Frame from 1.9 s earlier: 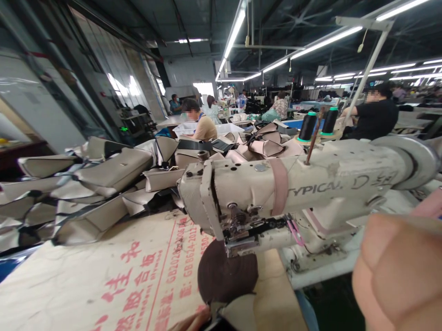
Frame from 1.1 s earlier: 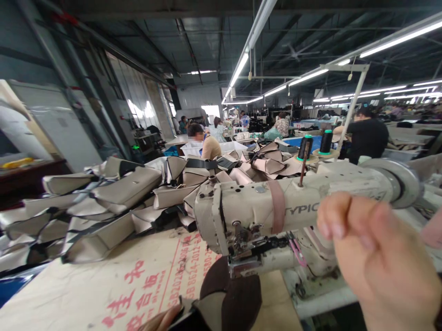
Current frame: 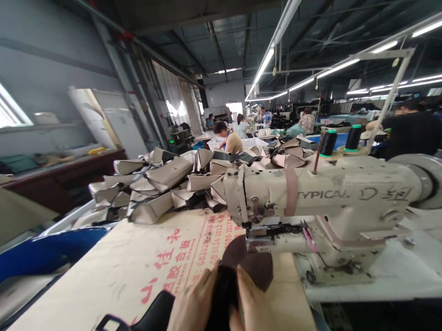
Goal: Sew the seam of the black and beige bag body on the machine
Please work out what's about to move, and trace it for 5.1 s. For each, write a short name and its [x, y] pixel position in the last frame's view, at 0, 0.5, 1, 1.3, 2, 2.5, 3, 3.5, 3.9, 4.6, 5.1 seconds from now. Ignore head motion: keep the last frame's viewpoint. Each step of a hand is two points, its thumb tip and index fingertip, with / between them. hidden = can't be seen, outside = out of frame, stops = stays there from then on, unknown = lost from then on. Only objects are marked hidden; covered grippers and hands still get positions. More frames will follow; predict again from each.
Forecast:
black and beige bag body: [218, 303] [235, 310] [234, 302] [240, 304] [241, 309] [242, 305] [236, 301] [233, 305] [218, 304] [240, 286] [239, 285]
left hand: [206, 285]/[220, 265] [223, 278]/[232, 264] [224, 286]/[235, 278] [228, 299]/[242, 291] [234, 292]/[238, 293] [232, 284]/[242, 277] [230, 285]/[238, 286] [218, 302]/[225, 281] [224, 274]/[241, 269] [235, 268]/[237, 266] [236, 263]/[241, 261]
right hand: [241, 309]/[239, 271] [245, 276]/[235, 266] [245, 284]/[235, 276] [252, 293]/[240, 290] [246, 291]/[240, 291] [244, 283]/[248, 291] [241, 284]/[243, 287] [241, 280]/[236, 284] [253, 272]/[246, 272] [253, 263]/[247, 263] [252, 261]/[247, 262]

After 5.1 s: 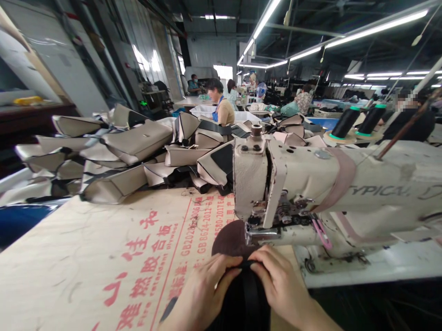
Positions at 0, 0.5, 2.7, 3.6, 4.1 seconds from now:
black and beige bag body: [242, 302] [245, 307] [211, 259] [172, 287] [164, 312]
right hand: [257, 265]/[251, 268] [257, 268]/[252, 273] [255, 232]/[243, 242] [254, 236]/[242, 245] [259, 253]/[246, 253]

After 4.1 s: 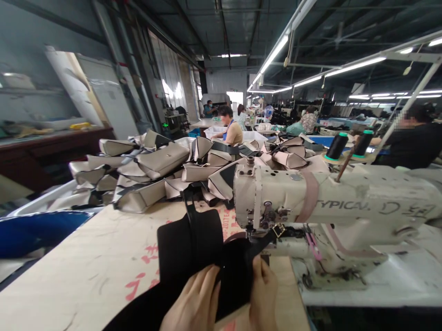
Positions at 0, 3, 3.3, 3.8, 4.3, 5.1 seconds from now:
black and beige bag body: [183, 290] [244, 323] [246, 322] [248, 315] [249, 312] [251, 322]
right hand: [256, 256]/[247, 257] [260, 312]/[255, 304] [262, 307]/[256, 303] [266, 308]/[260, 295] [273, 317]/[259, 313] [258, 289]/[266, 306]

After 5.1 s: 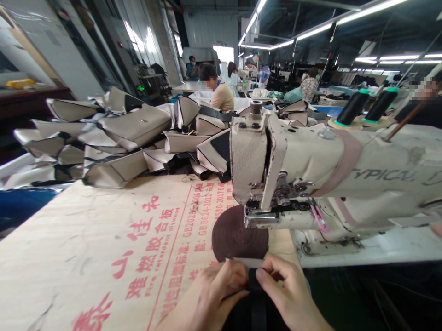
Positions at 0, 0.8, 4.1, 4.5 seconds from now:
black and beige bag body: [252, 308] [253, 310] [185, 239] [184, 239]
left hand: [242, 291]/[244, 284] [243, 281]/[253, 277] [218, 245]/[213, 238] [250, 215]/[239, 218]
right hand: [259, 271]/[268, 288] [267, 281]/[256, 278] [247, 216]/[236, 222] [247, 218]/[236, 221]

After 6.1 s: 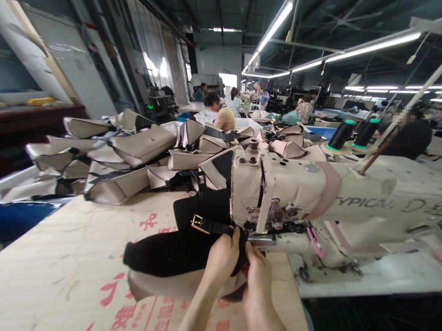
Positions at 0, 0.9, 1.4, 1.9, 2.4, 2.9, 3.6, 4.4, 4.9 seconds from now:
left hand: [236, 231]/[239, 241] [237, 231]/[241, 241] [238, 232]/[242, 240] [237, 233]/[241, 244] [243, 234]/[245, 237] [235, 257]/[239, 266] [236, 241]/[237, 248] [239, 238]/[240, 241] [237, 239]/[241, 237]
right hand: [247, 240]/[242, 249] [246, 242]/[247, 258] [252, 246]/[254, 248] [241, 229]/[254, 236] [254, 243]/[255, 239] [255, 240]/[253, 239] [254, 242]/[253, 239] [255, 245]/[256, 241] [247, 235]/[253, 233]

